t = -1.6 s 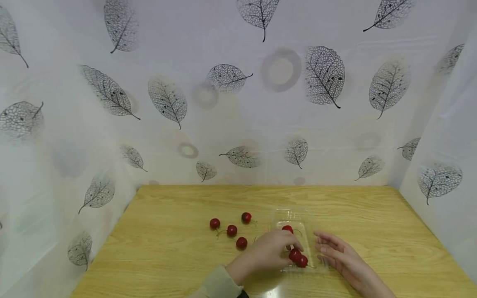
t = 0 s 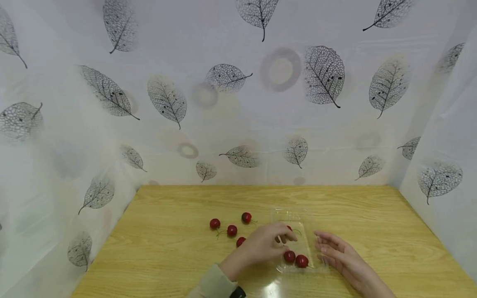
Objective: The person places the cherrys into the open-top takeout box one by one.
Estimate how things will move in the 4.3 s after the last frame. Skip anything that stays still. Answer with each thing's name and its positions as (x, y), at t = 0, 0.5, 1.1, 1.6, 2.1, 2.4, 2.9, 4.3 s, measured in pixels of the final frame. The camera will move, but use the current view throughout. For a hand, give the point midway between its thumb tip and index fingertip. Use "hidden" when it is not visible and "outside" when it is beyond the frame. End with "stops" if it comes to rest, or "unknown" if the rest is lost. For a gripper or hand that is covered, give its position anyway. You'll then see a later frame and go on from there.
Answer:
left hand: (293, 245) (281, 239) (262, 232) (249, 227) (237, 224) (230, 222) (221, 218) (215, 224)

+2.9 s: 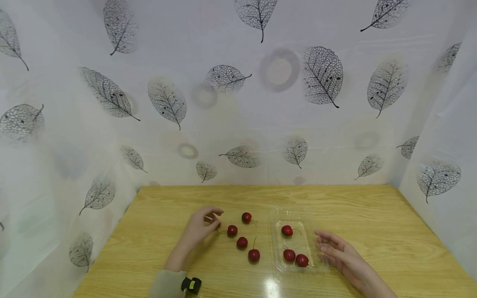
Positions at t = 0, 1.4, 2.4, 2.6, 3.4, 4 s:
dark red cherry: (215, 223) (215, 224) (216, 223) (216, 222) (220, 220) (225, 220)

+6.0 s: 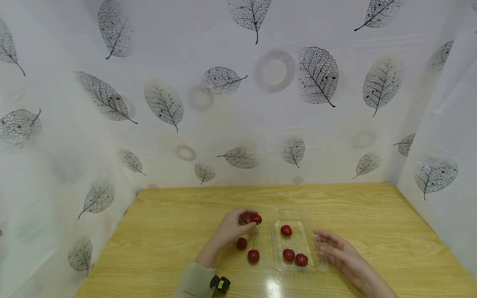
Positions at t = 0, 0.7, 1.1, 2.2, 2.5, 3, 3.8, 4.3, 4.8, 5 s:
dark red cherry: (256, 219) (272, 218) (285, 222) (292, 238) (293, 241) (290, 245) stops
left hand: (257, 220) (273, 219) (286, 223) (293, 240) (295, 243) (294, 242) (295, 241) (292, 233) (273, 223) (266, 220)

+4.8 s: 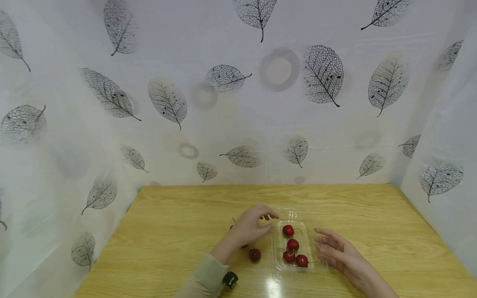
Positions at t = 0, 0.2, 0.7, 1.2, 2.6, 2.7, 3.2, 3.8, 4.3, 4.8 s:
left hand: (276, 223) (268, 220) (253, 215) (240, 217) (234, 228) stops

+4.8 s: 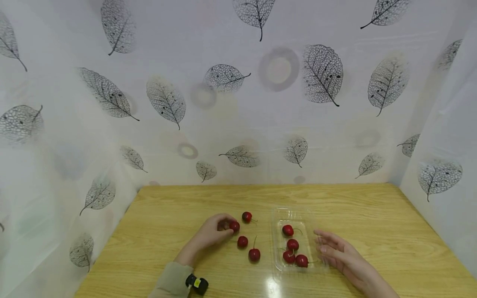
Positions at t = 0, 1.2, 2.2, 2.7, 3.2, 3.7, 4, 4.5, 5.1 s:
dark red cherry: (234, 227) (244, 223) (263, 223) (276, 224) (288, 229) (298, 234) (303, 237) (305, 245) (305, 249)
left hand: (234, 228) (245, 225) (264, 225) (276, 226) (288, 230) (298, 235) (303, 239) (306, 246) (305, 249)

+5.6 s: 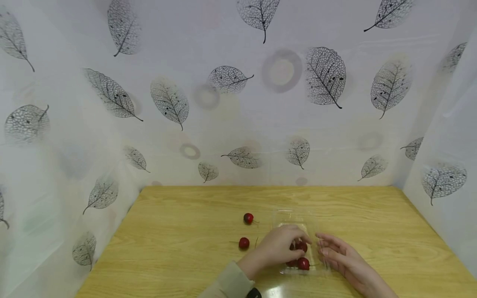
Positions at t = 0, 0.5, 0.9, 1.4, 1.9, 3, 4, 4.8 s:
left hand: (307, 248) (307, 247) (301, 241) (290, 231) (279, 223) (251, 211) (249, 220) (250, 219)

